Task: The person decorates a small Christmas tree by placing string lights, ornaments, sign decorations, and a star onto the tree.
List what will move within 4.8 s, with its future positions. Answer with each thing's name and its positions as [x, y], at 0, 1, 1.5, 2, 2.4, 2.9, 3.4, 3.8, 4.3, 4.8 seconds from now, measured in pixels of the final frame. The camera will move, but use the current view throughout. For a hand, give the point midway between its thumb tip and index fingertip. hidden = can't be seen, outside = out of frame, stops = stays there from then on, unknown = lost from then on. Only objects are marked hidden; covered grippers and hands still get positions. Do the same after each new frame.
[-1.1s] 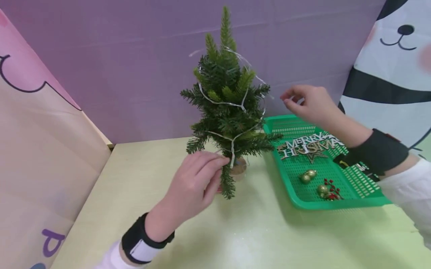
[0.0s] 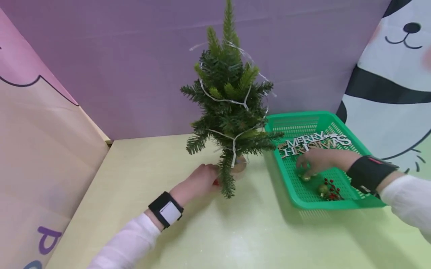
clear battery box with red batteries: [217, 182] [235, 167] [236, 171] stops
gold ball ornament: [310, 173] [301, 168] [291, 152] [272, 159] [251, 160] [246, 166] [236, 173] [243, 164] [227, 153] [227, 146]
left hand: [220, 184] [232, 165] [218, 170] [242, 171] [247, 157] [241, 156] [239, 150] [235, 149] [223, 133] [225, 124]
right hand: [300, 174] [299, 175] [287, 154] [267, 158] [245, 158] [240, 162] [240, 159] [249, 152] [242, 138] [244, 129]

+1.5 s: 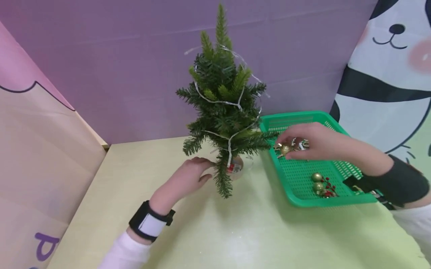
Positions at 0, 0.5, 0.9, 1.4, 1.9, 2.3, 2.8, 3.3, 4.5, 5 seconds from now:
gold ball ornament: [285, 150] [266, 156] [246, 158] [241, 164] [232, 171] [238, 162] [222, 153] [223, 146] [222, 139] [222, 143]
left hand: [216, 171] [237, 169] [241, 156] [236, 155] [234, 149] [229, 148] [218, 133] [219, 124] [219, 114] [220, 123]
right hand: [282, 153] [261, 156] [240, 157] [235, 161] [235, 157] [244, 150] [236, 137] [238, 129] [240, 140] [238, 142]

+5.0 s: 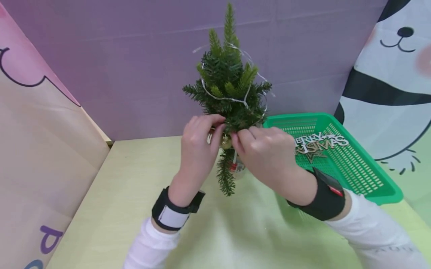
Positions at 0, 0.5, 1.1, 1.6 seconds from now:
left hand: [225, 121] [224, 121] [230, 172] [207, 167]
right hand: [243, 140] [246, 132] [295, 126] [306, 152]

